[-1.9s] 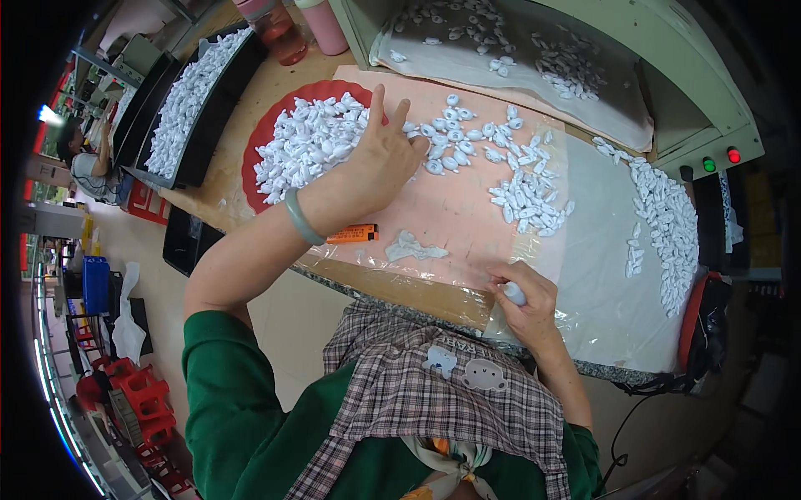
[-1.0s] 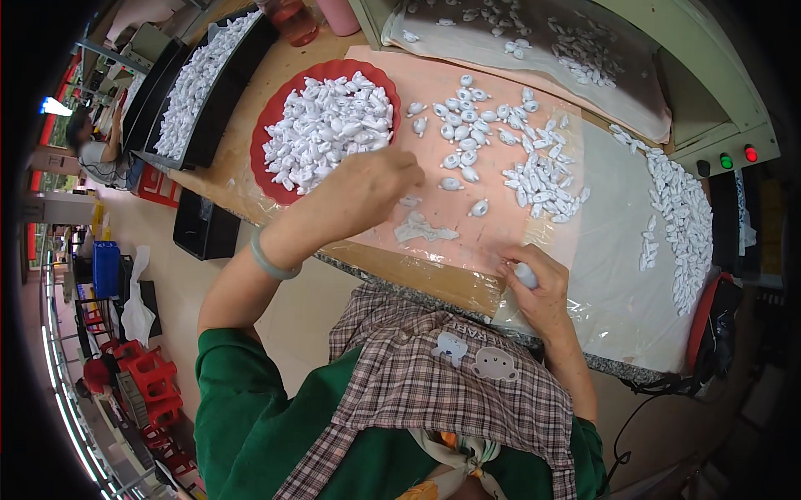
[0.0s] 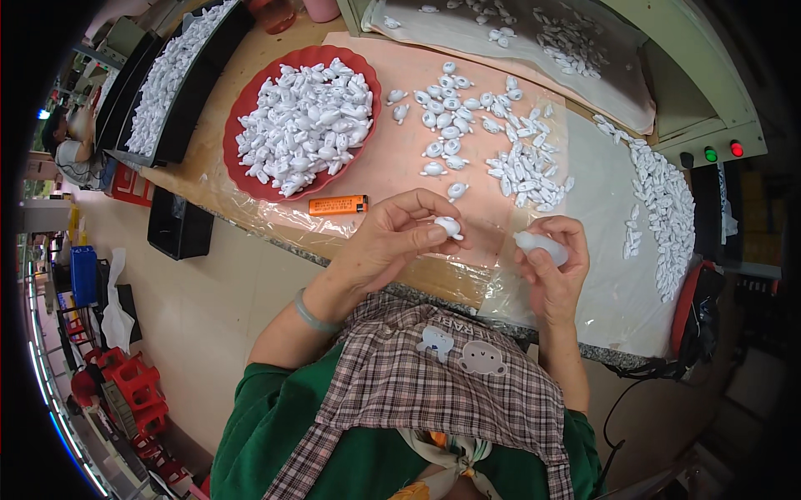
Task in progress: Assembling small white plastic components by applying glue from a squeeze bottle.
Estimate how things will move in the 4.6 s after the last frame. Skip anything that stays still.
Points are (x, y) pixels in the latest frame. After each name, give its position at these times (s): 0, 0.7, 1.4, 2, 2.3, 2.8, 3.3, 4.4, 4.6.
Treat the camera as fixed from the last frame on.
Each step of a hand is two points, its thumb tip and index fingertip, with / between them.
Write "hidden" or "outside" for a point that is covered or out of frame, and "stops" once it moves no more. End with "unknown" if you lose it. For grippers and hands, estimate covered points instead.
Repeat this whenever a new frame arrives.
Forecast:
translucent glue squeeze bottle: (541, 247) (548, 269) (542, 275) (542, 276) (537, 280) (552, 268) (562, 220) (521, 251) (521, 252)
rounded white plastic component: (448, 226) (457, 245) (461, 250) (460, 259) (456, 252) (453, 241) (443, 237) (457, 251) (459, 252)
left hand: (444, 236)/(457, 217) (444, 251)/(469, 230) (445, 253)/(470, 237) (451, 261)/(470, 247) (450, 259)/(462, 241) (449, 247)/(456, 232) (438, 241)/(447, 227) (454, 262)/(460, 240) (456, 266)/(462, 243)
right hand: (528, 250)/(542, 227) (556, 275)/(565, 234) (543, 281)/(555, 248) (543, 287)/(555, 253) (537, 296)/(554, 257) (540, 277)/(560, 246) (544, 218)/(557, 203) (488, 251)/(487, 245) (489, 252)/(487, 248)

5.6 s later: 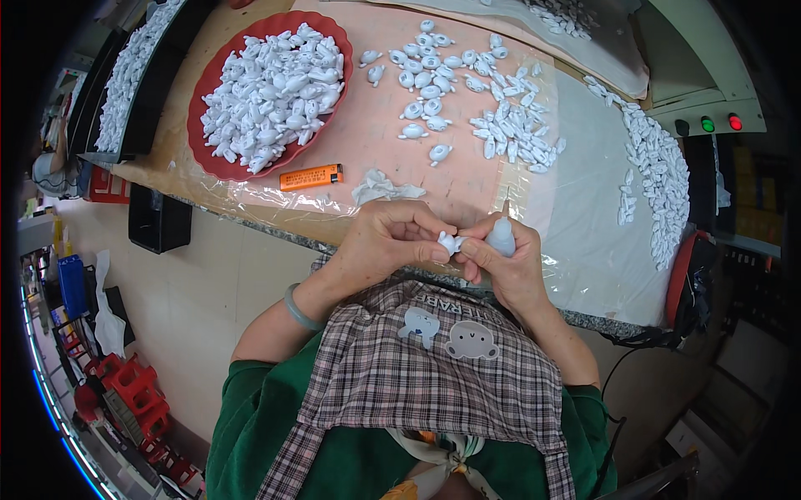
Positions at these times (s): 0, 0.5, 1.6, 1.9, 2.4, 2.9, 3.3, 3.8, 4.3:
translucent glue squeeze bottle: (501, 235) hidden (524, 229) (525, 228) (522, 227) (540, 223) (557, 221) (549, 238) (544, 238)
rounded white plastic component: (447, 242) (445, 243) (273, 90) hidden hidden hidden hidden hidden hidden
rounded white plastic component: (439, 152) (439, 152) (439, 152) (439, 152) (441, 154) (449, 193) (453, 207) (457, 214) (458, 217)
left hand: (442, 256)/(449, 232) (440, 257)/(447, 232) (276, 108)/(274, 79) (403, 148)/(412, 128) (438, 166)/(442, 147) (446, 209)/(463, 181) (440, 213)/(463, 193) (441, 218)/(463, 200) (444, 222)/(464, 205)

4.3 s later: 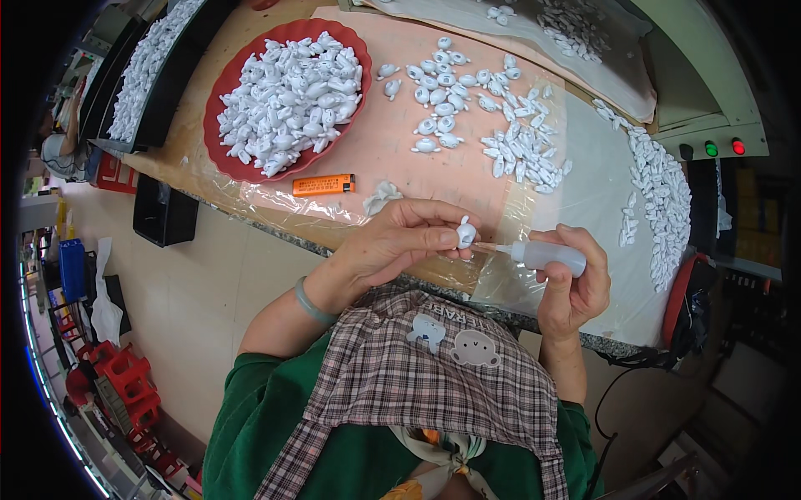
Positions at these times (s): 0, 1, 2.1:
translucent glue squeeze bottle: (547, 256) (540, 264) (517, 178)
rounded white plastic component: (466, 232) (458, 229) (442, 222)
left hand: (452, 236)/(472, 221) (451, 233)/(460, 219) (435, 226)/(443, 214)
right hand: (549, 263)/(562, 228) (530, 275)/(560, 242) (506, 177)/(516, 164)

